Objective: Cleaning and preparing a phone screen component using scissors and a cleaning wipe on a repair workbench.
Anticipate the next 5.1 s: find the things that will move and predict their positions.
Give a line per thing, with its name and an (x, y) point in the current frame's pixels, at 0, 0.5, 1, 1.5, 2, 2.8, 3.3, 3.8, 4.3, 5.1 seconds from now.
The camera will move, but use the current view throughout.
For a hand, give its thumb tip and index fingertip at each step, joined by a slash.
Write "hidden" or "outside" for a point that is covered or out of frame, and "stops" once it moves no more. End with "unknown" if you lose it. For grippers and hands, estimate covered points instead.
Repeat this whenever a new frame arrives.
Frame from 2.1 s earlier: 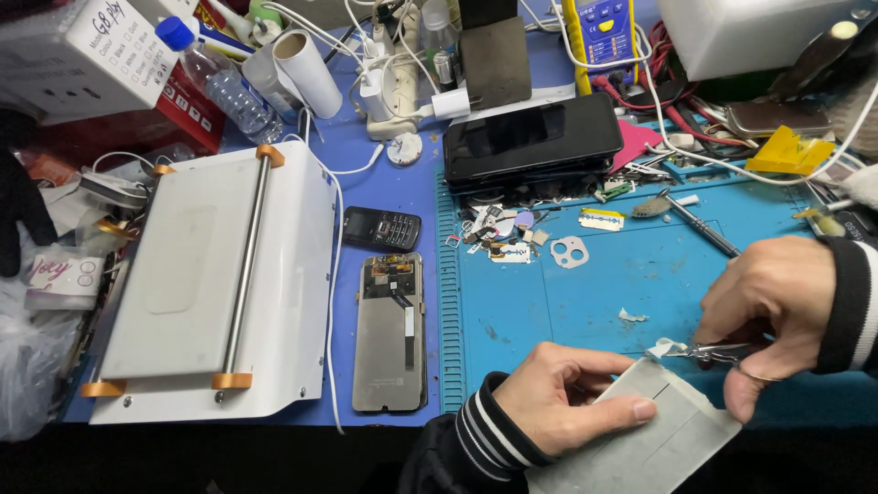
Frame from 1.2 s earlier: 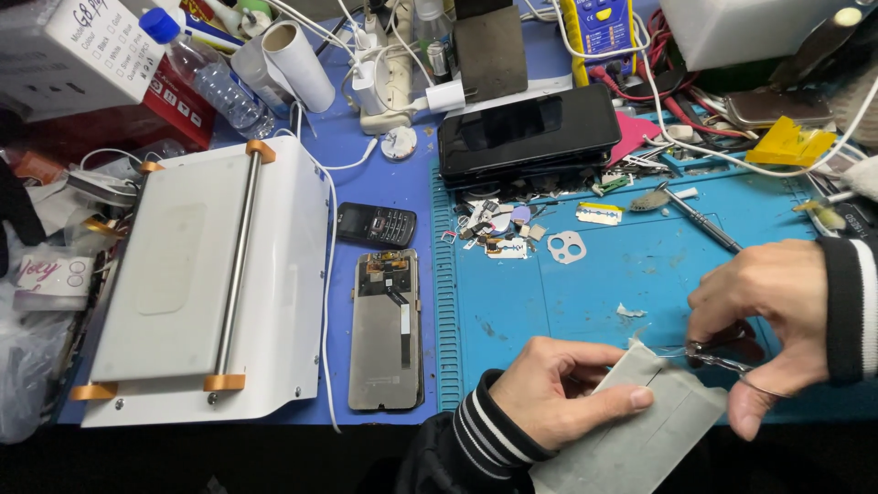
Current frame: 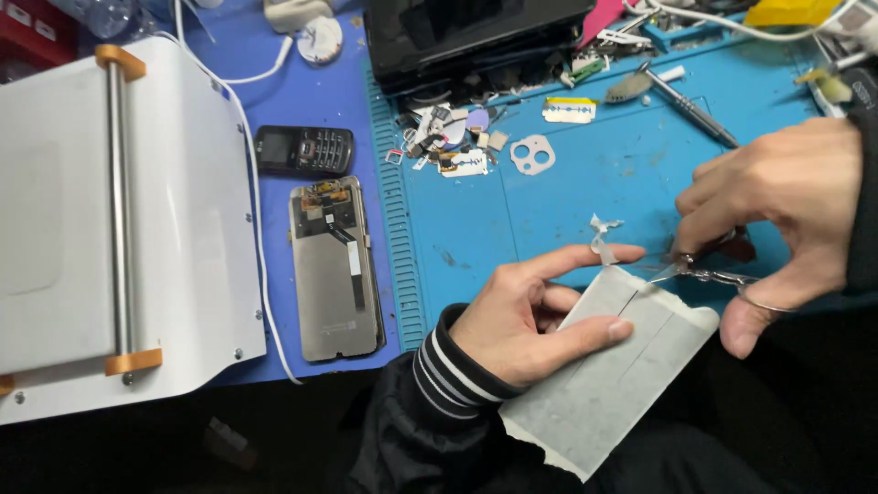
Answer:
screen panel covered in white tape: (612, 373) (606, 382) (612, 387) (611, 387) (610, 383) (611, 384) (612, 385) (612, 385) (610, 385) (623, 393)
small metal scissors: (697, 272) (674, 282) (669, 285) (671, 282) (673, 282) (675, 283) (683, 278) (688, 279) (677, 284) (672, 293)
crumpled strip of white tape: (602, 247) (607, 258) (617, 264) (625, 266) (632, 268) (636, 273) (642, 273) (638, 267) (636, 271) (642, 288)
left hand: (620, 333)/(637, 259) (625, 343)/(642, 267) (625, 351)/(640, 263) (623, 355)/(628, 274) (622, 354)/(634, 270) (623, 355)/(637, 274) (629, 361)/(637, 280) (627, 359)/(638, 271) (627, 359)/(640, 276) (632, 381)/(645, 274)
right hand: (747, 366)/(710, 276) (723, 370)/(684, 280) (719, 367)/(682, 281) (730, 354)/(685, 284) (726, 357)/(690, 287) (730, 365)/(669, 289) (742, 347)/(695, 298) (749, 356)/(687, 289) (721, 362)/(685, 289) (711, 365)/(688, 291)

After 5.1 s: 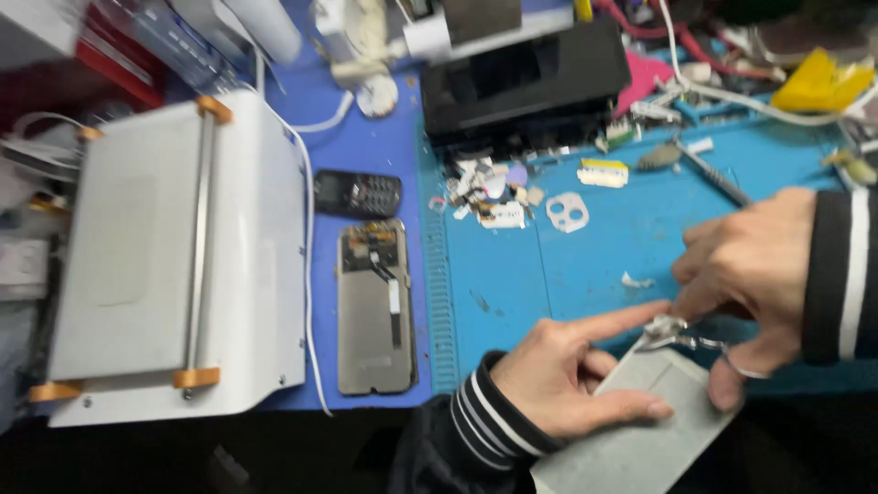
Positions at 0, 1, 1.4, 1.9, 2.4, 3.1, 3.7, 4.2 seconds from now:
screen panel covered in white tape: (642, 428) (669, 454) (673, 389) (693, 388) (709, 392) (713, 387) (665, 355) (646, 356)
small metal scissors: (689, 339) (775, 299) (734, 302) (735, 312) (750, 300) (776, 289) (778, 272) (745, 288)
crumpled strip of white tape: (661, 328) (635, 316) (616, 299) hidden hidden hidden hidden hidden
left hand: (651, 415)/(664, 316) (653, 400)/(646, 302) (635, 352)/(631, 307) (619, 332)/(621, 311) (634, 352)/(620, 347) (625, 328)/(595, 338) (617, 334)/(600, 328) (639, 350)/(622, 347)
right hand: (728, 411)/(705, 337) (756, 351)/(731, 298) (687, 338)/(683, 308) (687, 345)/(684, 323) (697, 333)/(699, 308) (704, 308)/(714, 299) (707, 287)/(714, 244) (710, 305)/(726, 238)

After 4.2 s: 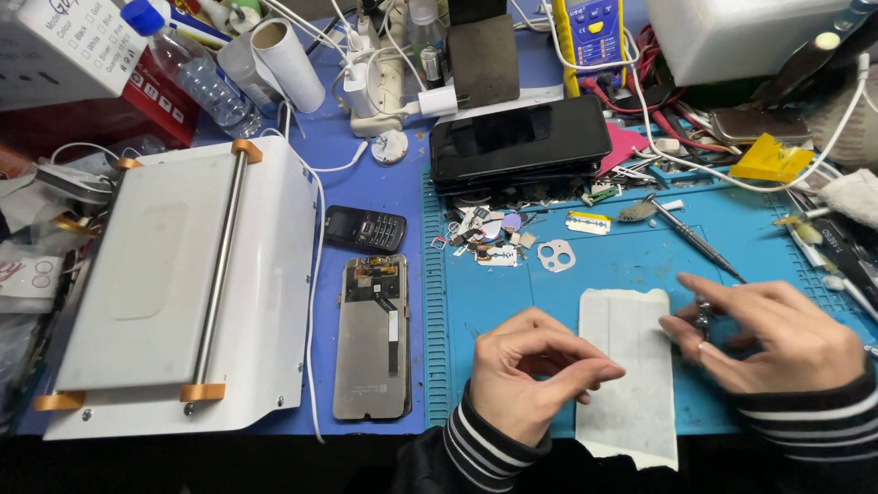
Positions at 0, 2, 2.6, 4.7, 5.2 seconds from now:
small metal scissors: (704, 318) (833, 284) stops
left hand: (614, 372)/(599, 369) (616, 361)/(590, 369) (609, 388)/(573, 368) (570, 316)/(560, 302) (537, 304)/(528, 293)
right hand: (679, 340)/(690, 279) (805, 322)/(793, 302) (609, 390)/(600, 367) unknown

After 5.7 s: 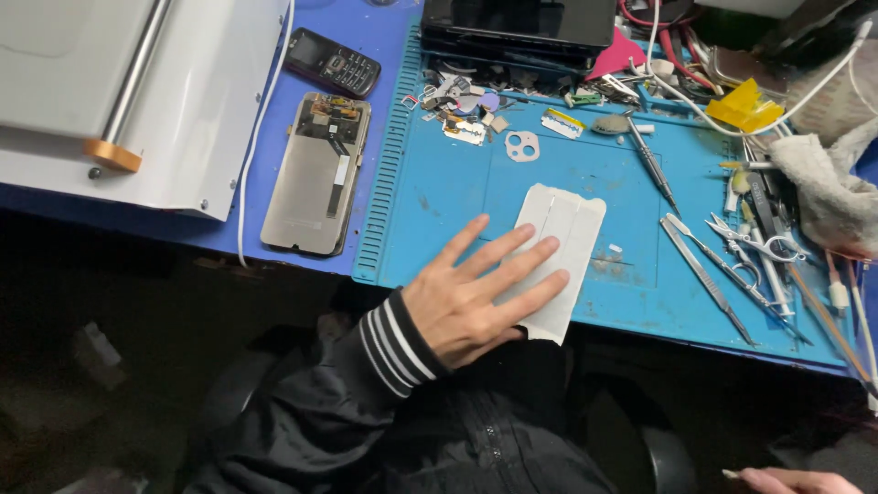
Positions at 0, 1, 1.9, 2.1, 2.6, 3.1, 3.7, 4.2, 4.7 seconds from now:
white camera lens plate with holes: (521, 145) (506, 151) (647, 278) (631, 253) (623, 244) hidden hidden (614, 271) (661, 251)
crumpled strip of white tape: hidden hidden (648, 300) (615, 299) (593, 297) hidden hidden (577, 317) (577, 317)
left hand: (515, 332)/(559, 273) (523, 342)/(548, 317) (533, 331)/(551, 313) (530, 321)/(545, 305) (528, 319)/(541, 301) (569, 294)/(579, 259) (569, 312)/(592, 283) (527, 328)/(533, 279) (509, 337)/(519, 282)

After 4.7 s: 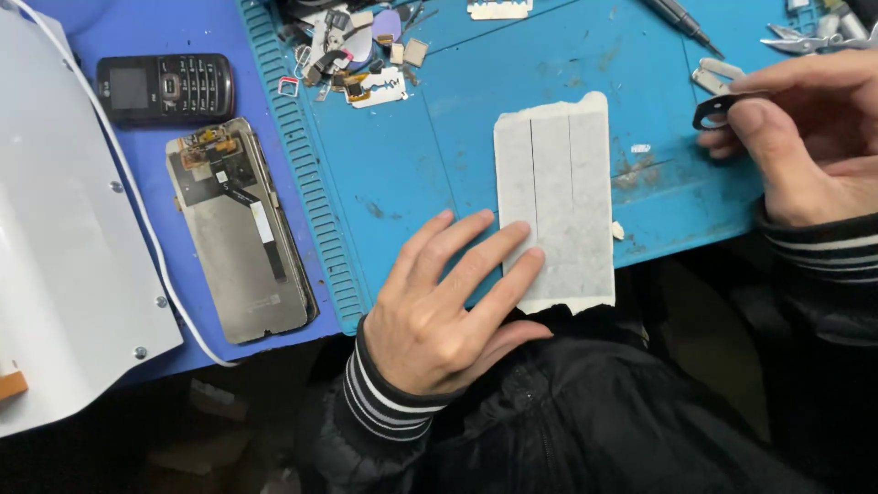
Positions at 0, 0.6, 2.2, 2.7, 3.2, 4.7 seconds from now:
white camera lens plate with holes: (722, 110) hidden hidden hidden hidden (669, 136)
left hand: (550, 320)/(536, 249) (534, 322)/(542, 260) (550, 324)/(549, 263) (548, 315)/(540, 261) (539, 318)/(535, 267) (548, 313)/(532, 250)
right hand: (745, 100)/(763, 73) (661, 237)/(648, 199) unknown

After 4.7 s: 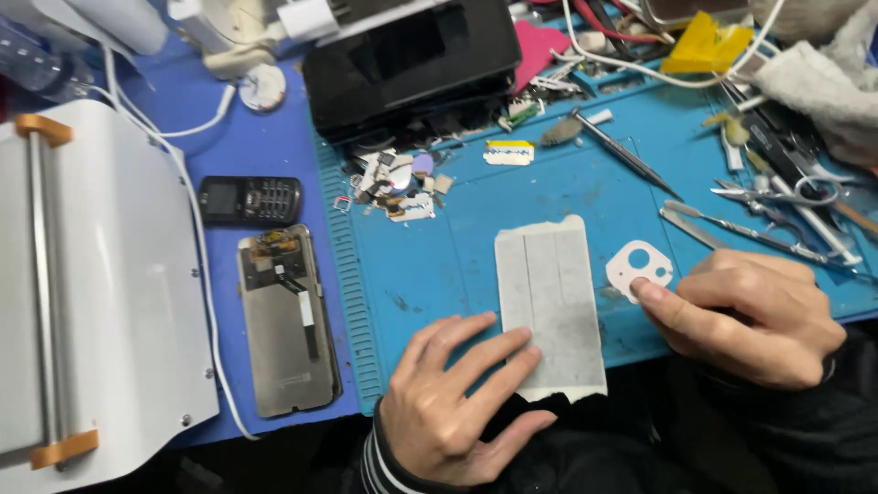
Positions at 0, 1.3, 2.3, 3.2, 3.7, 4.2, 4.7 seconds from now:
white camera lens plate with holes: (638, 269) (606, 270) (557, 279) (568, 281) (567, 256) (561, 231) (562, 249)
left hand: (549, 412)/(533, 355) (559, 359)/(565, 342) (560, 370)/(570, 354) (558, 368)/(565, 360) (559, 372)/(559, 368) (559, 370)/(558, 372) (558, 375)/(561, 379)
right hand: (640, 301)/(641, 294) (643, 280)/(618, 265) (583, 302)/(560, 268) (595, 300)/(571, 272) (579, 258)/(576, 253) (577, 238)/(565, 226) (588, 258)/(570, 246)

